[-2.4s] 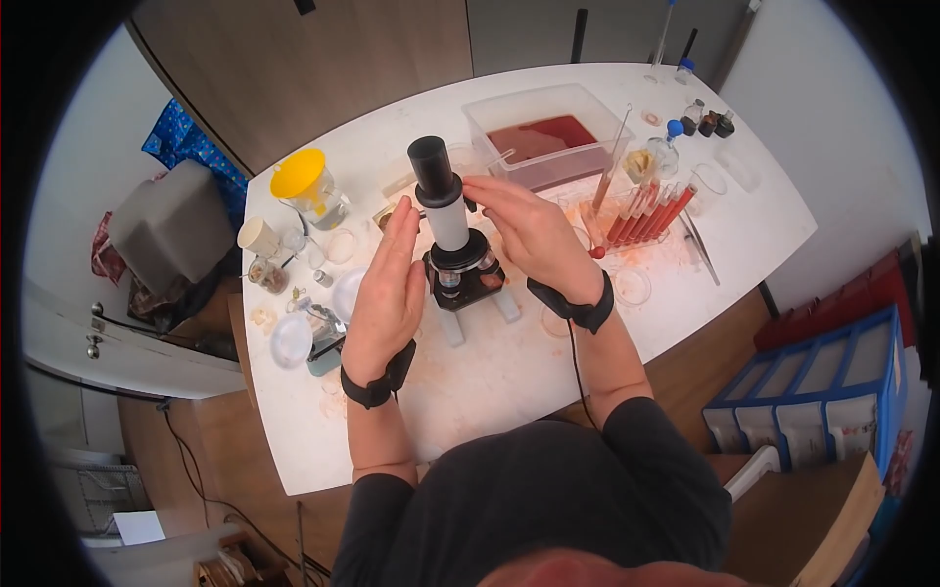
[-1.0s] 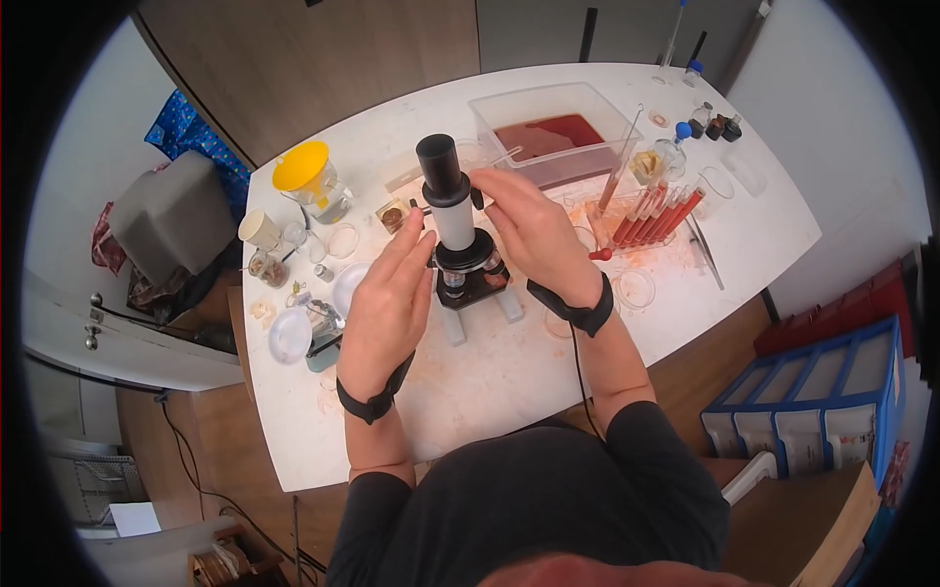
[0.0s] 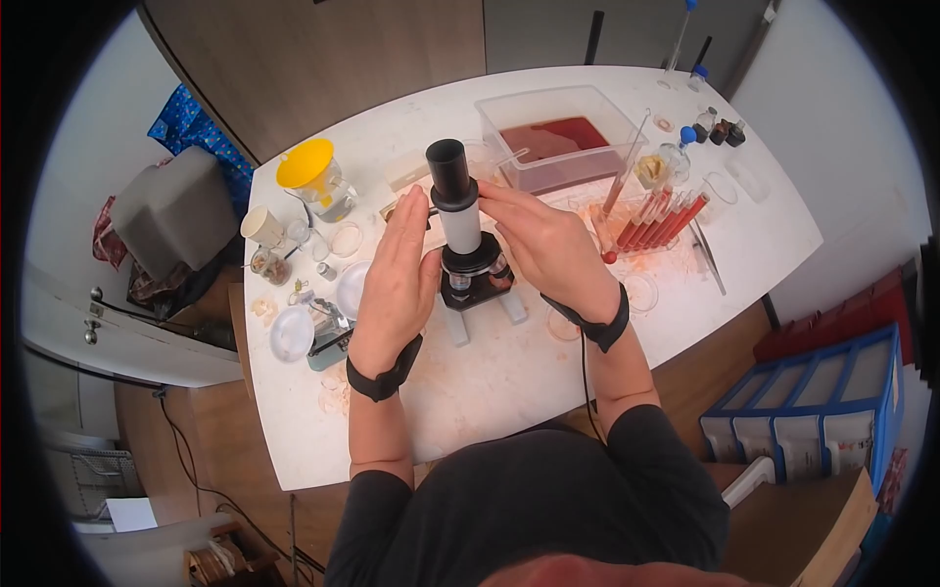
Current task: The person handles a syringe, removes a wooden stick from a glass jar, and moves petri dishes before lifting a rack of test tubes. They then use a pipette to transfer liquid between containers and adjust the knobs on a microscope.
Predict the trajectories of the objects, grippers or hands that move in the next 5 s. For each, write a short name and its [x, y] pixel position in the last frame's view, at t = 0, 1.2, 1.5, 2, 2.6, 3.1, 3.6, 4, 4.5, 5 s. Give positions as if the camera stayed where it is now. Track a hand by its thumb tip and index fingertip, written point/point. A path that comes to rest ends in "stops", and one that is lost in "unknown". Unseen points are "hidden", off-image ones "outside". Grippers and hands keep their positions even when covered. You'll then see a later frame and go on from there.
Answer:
left hand: [426, 254]/[425, 192] [434, 288]/[440, 248] [427, 260]/[426, 203] [424, 259]/[434, 201] [426, 276]/[440, 231] [430, 276]/[435, 243] [429, 275]/[436, 244] [443, 282]/[435, 246] [451, 290]/[435, 247] [450, 291]/[436, 249]
right hand: [510, 229]/[485, 202] [493, 216]/[482, 184] [499, 217]/[485, 195] [502, 215]/[488, 194] [494, 213]/[483, 178] [492, 218]/[478, 178] [491, 219]/[478, 178] [490, 221]/[478, 179] [472, 233]/[482, 178] [472, 235]/[482, 178]

